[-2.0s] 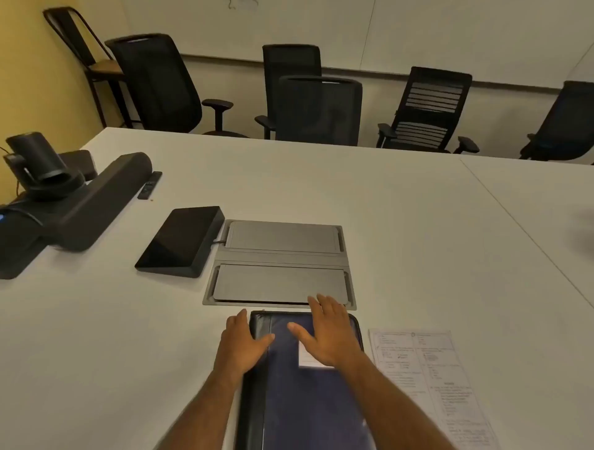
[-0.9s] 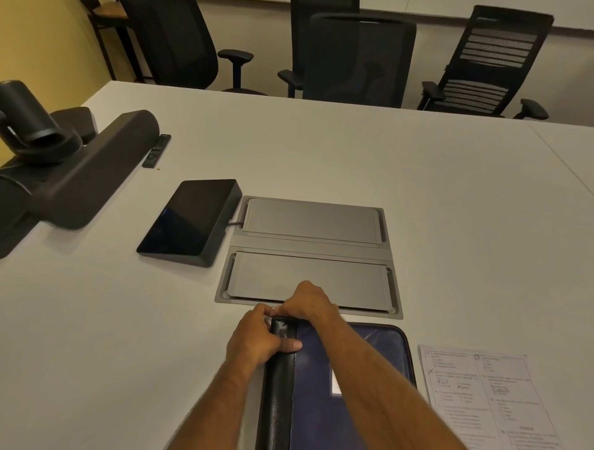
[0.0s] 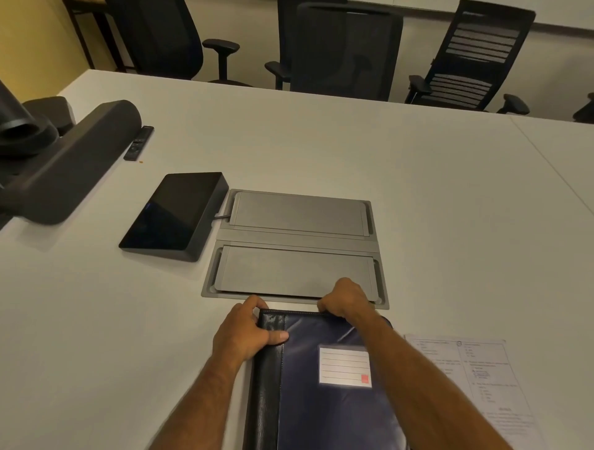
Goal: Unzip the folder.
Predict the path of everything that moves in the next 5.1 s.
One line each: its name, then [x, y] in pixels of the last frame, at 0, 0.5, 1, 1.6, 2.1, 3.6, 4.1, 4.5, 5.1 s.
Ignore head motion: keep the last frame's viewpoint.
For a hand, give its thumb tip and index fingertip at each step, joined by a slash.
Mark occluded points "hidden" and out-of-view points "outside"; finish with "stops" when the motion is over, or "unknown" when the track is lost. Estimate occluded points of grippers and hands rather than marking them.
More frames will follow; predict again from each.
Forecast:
navy blue zip folder: [325, 394] [328, 397] [328, 398] [329, 401] [328, 403] [328, 415] stops
left hand: [290, 337]/[268, 313] [290, 339]/[269, 313] [294, 336]/[270, 304] [353, 351]/[335, 305] [350, 347]/[336, 306] outside/[416, 394] outside/[408, 399] outside/[410, 398] outside/[417, 425]
right hand: [317, 308]/[329, 302] [367, 312]/[379, 305] [387, 317]/[394, 322] [394, 322]/[385, 322] [401, 333]/[395, 334] [418, 430]/[412, 431] outside outside outside

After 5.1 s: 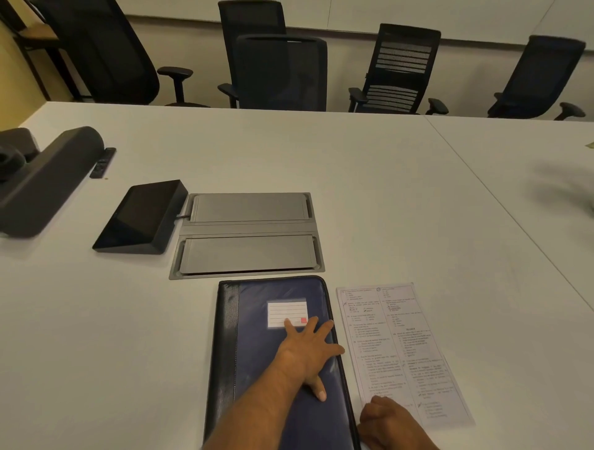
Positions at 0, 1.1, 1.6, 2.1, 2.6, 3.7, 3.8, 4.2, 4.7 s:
navy blue zip folder: [280, 357] [281, 378] [279, 380] [279, 382] [280, 385] stops
left hand: [320, 399]/[342, 345] outside/[356, 413] outside/[349, 422] outside/[328, 439] outside/[216, 433] outside/[211, 430] outside/[214, 432] outside/[219, 438] outside/[219, 439]
right hand: [361, 445]/[368, 438] [360, 435]/[356, 431] outside outside outside outside outside outside outside

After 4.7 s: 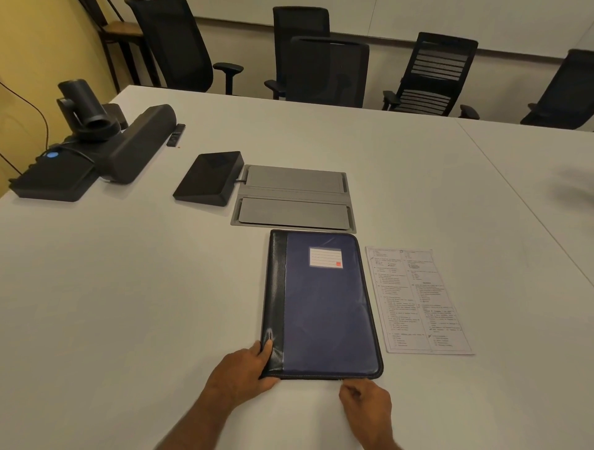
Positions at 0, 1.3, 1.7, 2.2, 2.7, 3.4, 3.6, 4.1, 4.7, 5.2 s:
left hand: [280, 373]/[272, 332] [279, 376]/[272, 334] [275, 397]/[265, 353] [277, 406]/[267, 408] [281, 381]/[270, 386] [268, 398]/[258, 404] [252, 395]/[243, 405] [241, 386]/[231, 397] [275, 349]/[265, 341] [292, 340]/[268, 324]
right hand: [343, 388]/[340, 386] [289, 384]/[286, 381] [276, 387]/[273, 396] [279, 389]/[272, 397] [288, 410]/[303, 344] [300, 418]/[305, 343] [297, 408]/[308, 352] [298, 407]/[309, 349] [334, 345]/[363, 324] [361, 327]/[379, 324]

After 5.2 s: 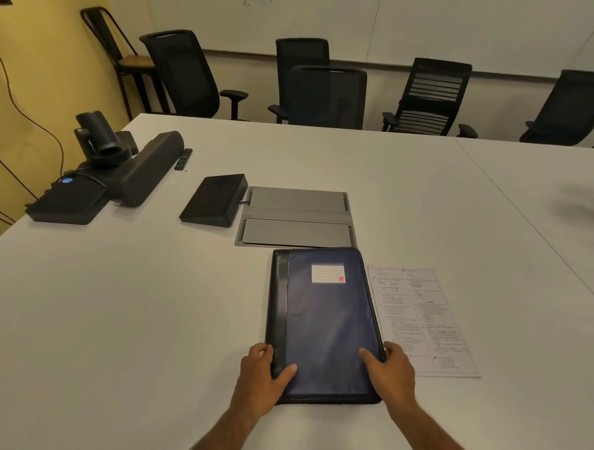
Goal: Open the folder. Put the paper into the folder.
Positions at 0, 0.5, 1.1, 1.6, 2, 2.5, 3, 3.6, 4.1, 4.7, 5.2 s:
navy blue zip folder: [322, 321] [301, 322] [265, 324] [260, 324] [256, 319] stops
printed paper sheets: [418, 318] [418, 318] [418, 318] [418, 318] [418, 318] [418, 318] [418, 318] [418, 318] [417, 318] [450, 279] [447, 277]
left hand: [295, 362]/[271, 346] [294, 276]/[281, 277] [179, 309]/[173, 274] [207, 354]/[194, 325] [211, 342]/[193, 323] [294, 306]/[280, 289] [402, 313]/[386, 306] [404, 302]/[393, 305] [394, 311]/[394, 306] [409, 284]/[402, 275] [400, 266]/[401, 269]
right hand: [364, 349]/[383, 345] [304, 316]/[288, 306] [331, 381]/[344, 347] [333, 383]/[344, 347] [333, 380]/[344, 347] [387, 333]/[402, 319] [427, 322]/[458, 318] [424, 329]/[455, 318] [425, 333]/[447, 318] [454, 300]/[458, 286] [463, 277]/[516, 250]

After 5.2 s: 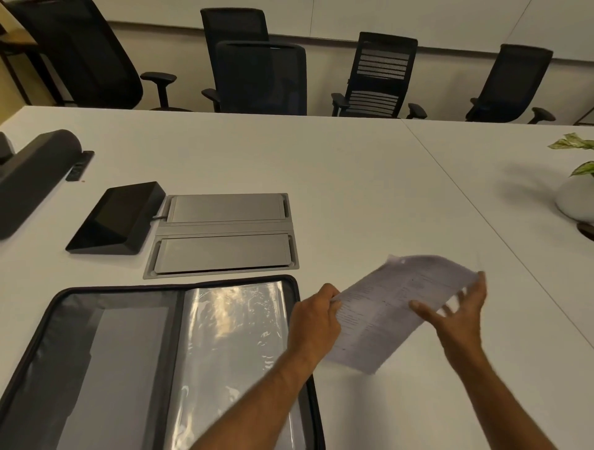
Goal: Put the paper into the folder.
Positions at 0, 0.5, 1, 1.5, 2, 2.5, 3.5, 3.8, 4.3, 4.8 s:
navy blue zip folder: [172, 373] [172, 373] [172, 373] [173, 372] [200, 350] [228, 320] stops
printed paper sheets: [390, 309] [353, 332] [394, 309] [399, 317] [390, 322] [378, 343] [396, 356] [405, 363] [410, 365] [411, 365]
left hand: [335, 299]/[337, 303] [314, 295]/[316, 292] [288, 314]/[247, 298] [319, 391]/[265, 329] outside/[292, 363] outside/[281, 391] [265, 418]/[262, 397] [260, 411]/[269, 386] [262, 403]/[262, 390] [271, 400]/[269, 383]
right hand: [408, 308]/[465, 267] [388, 308]/[385, 305] [434, 311]/[433, 309] [436, 329]/[436, 323] [427, 338]/[428, 329] [416, 357]/[419, 346] [434, 379]/[436, 368] [443, 387]/[446, 375] [450, 388]/[453, 375] [450, 387]/[454, 377]

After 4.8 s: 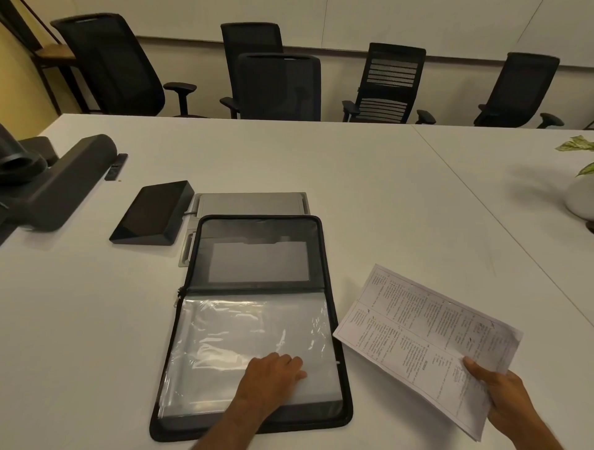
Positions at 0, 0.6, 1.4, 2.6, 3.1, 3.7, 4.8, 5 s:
printed paper sheets: [428, 344] [425, 345] [402, 353] [424, 332] [397, 343] [392, 342] [384, 335] [377, 338]
left hand: [301, 371]/[298, 358] [305, 397]/[305, 390] [314, 388]/[307, 377] [312, 367]/[306, 363] [324, 377]/[311, 364] [327, 324]/[325, 301] [332, 336]/[331, 304] [344, 346]/[336, 304]
right hand: [465, 363]/[469, 355] [463, 362]/[466, 354] [441, 365]/[438, 355] [460, 351]/[462, 340] [434, 350]/[432, 341] [427, 344]/[421, 338] [414, 325]/[407, 321] [408, 330]/[401, 328]

